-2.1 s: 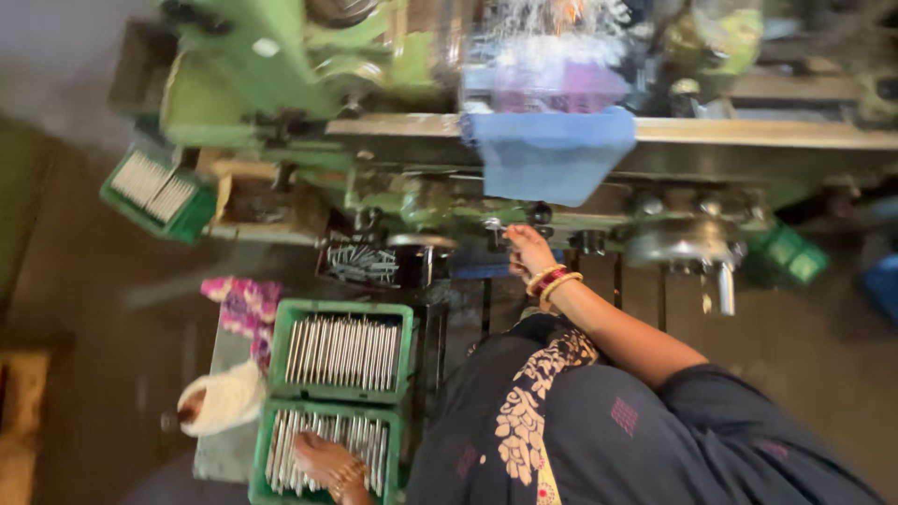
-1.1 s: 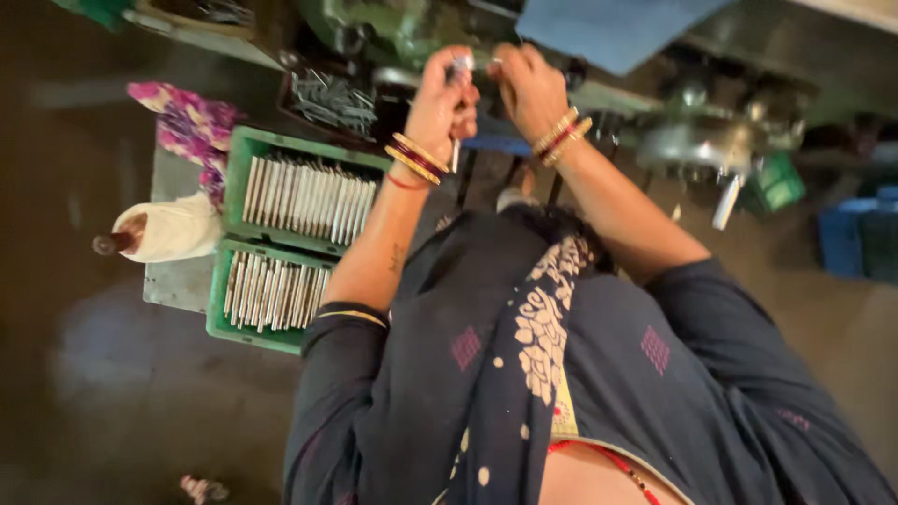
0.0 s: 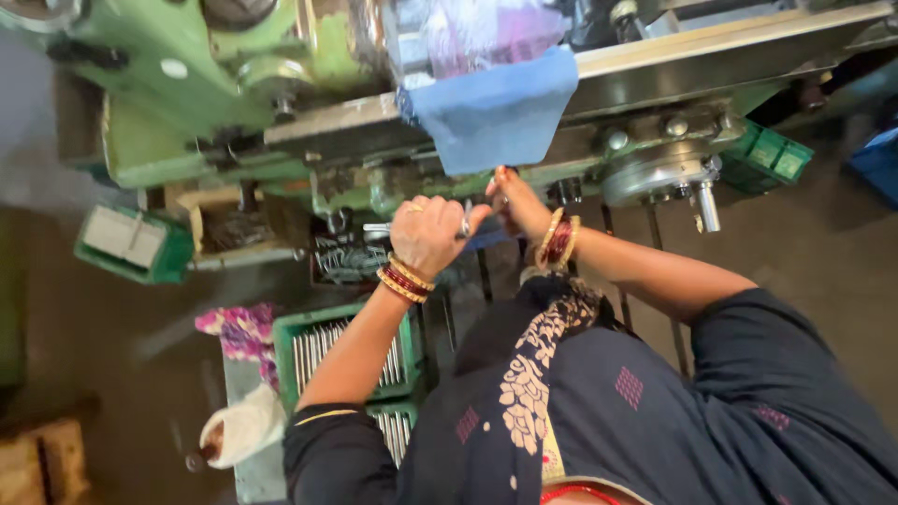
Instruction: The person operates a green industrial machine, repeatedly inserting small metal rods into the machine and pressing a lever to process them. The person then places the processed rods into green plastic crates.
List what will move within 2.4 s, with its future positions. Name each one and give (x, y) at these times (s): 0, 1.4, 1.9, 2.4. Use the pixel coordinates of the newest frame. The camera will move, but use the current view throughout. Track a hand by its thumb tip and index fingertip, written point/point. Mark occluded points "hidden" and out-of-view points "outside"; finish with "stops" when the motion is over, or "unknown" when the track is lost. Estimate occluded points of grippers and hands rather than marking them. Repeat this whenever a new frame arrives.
steel rod: (384, 227) hidden hidden outside
round metal clamp with pin: (464, 226) (390, 89) (398, 22) outside
small metal tool: hidden (568, 32) (583, 12) hidden
left hand: (480, 206)/(448, 223) (416, 82)/(388, 89) outside outside
right hand: (500, 174)/(492, 194) (561, 23)/(569, 19) (580, 5)/outside outside

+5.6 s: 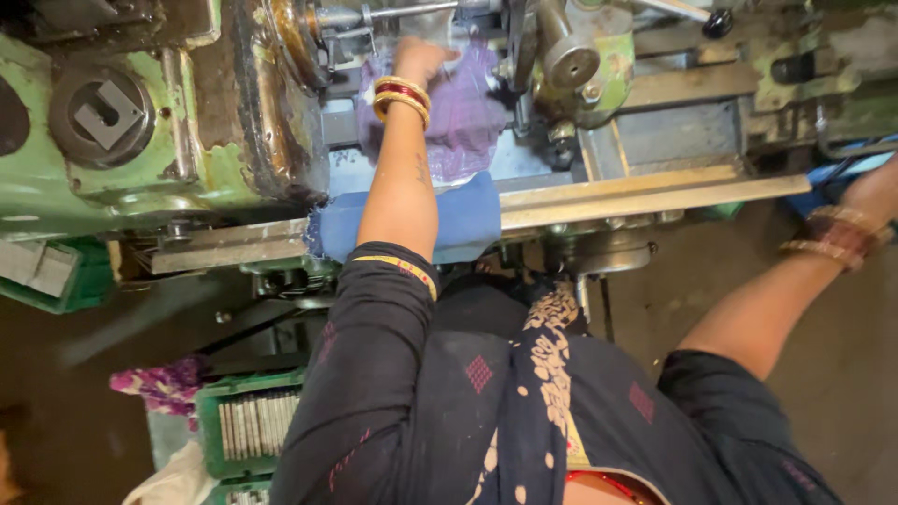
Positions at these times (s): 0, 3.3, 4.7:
left hand: (456, 34)/(446, 40) outside unknown
right hand: outside/(874, 115) (430, 244)/(437, 249) (392, 310)/(404, 318)

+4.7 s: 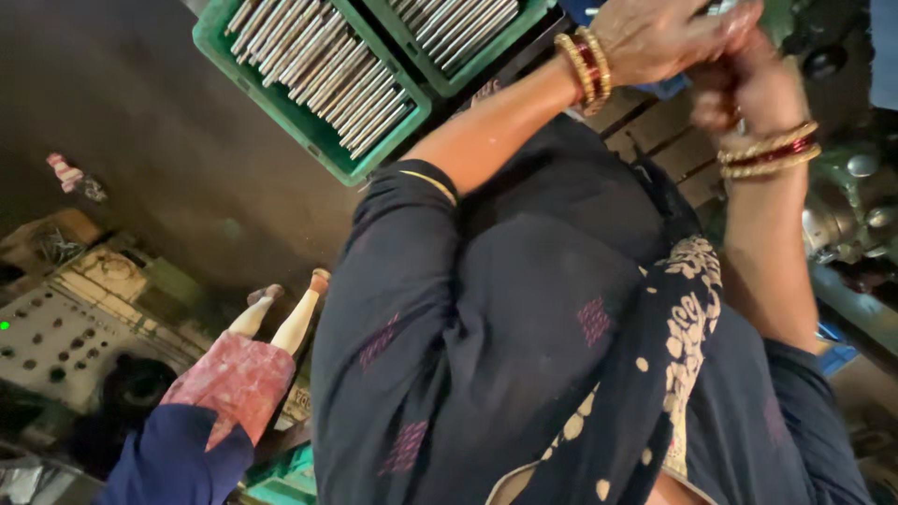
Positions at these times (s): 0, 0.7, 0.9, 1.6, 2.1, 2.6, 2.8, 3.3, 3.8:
round metal clamp with pin: hidden (764, 61) outside outside outside outside outside outside outside
right hand: (736, 30)/(724, 55) (778, 36)/(737, 53) outside outside outside outside outside stops

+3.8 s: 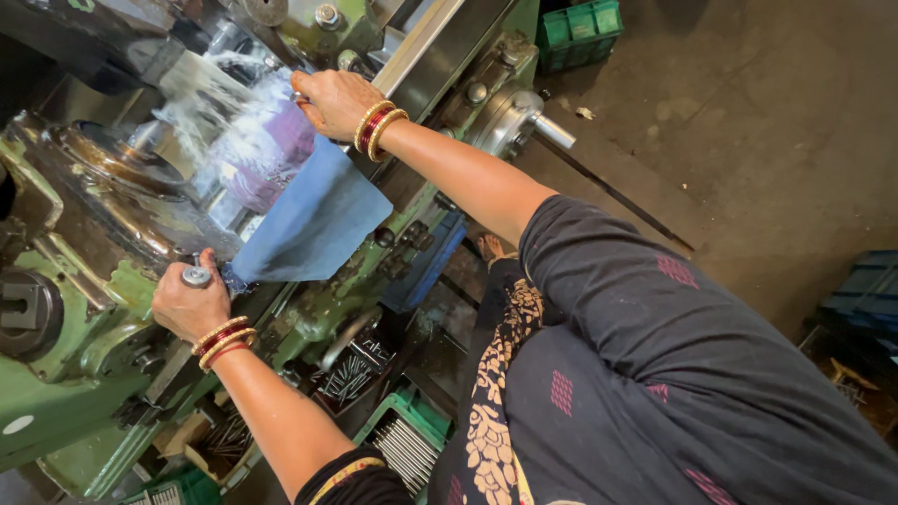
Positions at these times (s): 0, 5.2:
round metal clamp with pin: (196, 276) (173, 99)
left hand: (211, 256)/(196, 283) (252, 52)/(238, 76)
right hand: (296, 102)/(297, 88) outside

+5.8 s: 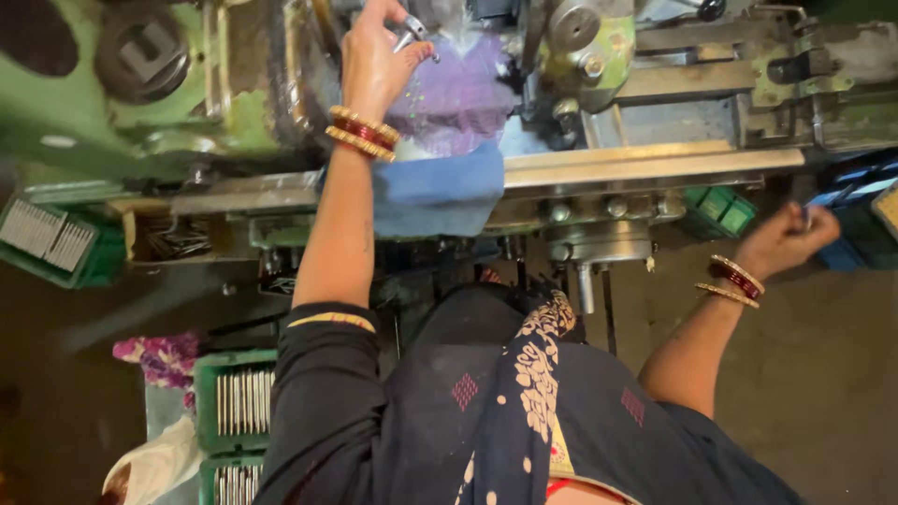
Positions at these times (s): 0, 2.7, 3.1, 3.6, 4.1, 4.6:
round metal clamp with pin: (414, 28) hidden hidden hidden (277, 359) (344, 285)
right hand: (819, 202)/(818, 197) (460, 212)/(458, 211) (422, 218)/(425, 221) (409, 243)/(415, 248) (382, 275)/(386, 286) (367, 281)/(369, 281)

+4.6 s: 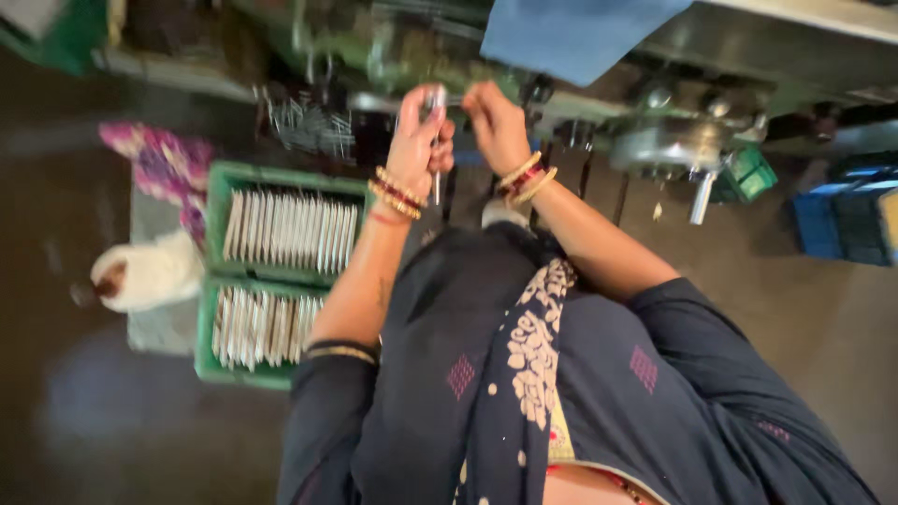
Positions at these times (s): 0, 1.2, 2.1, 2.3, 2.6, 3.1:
steel rod: (438, 171) (407, 9) outside stops
round metal clamp with pin: (436, 98) (498, 14) outside stops
left hand: (440, 110)/(436, 93) outside/(488, 2) outside stops
right hand: (470, 97)/(471, 98) (572, 1)/(573, 0) outside stops

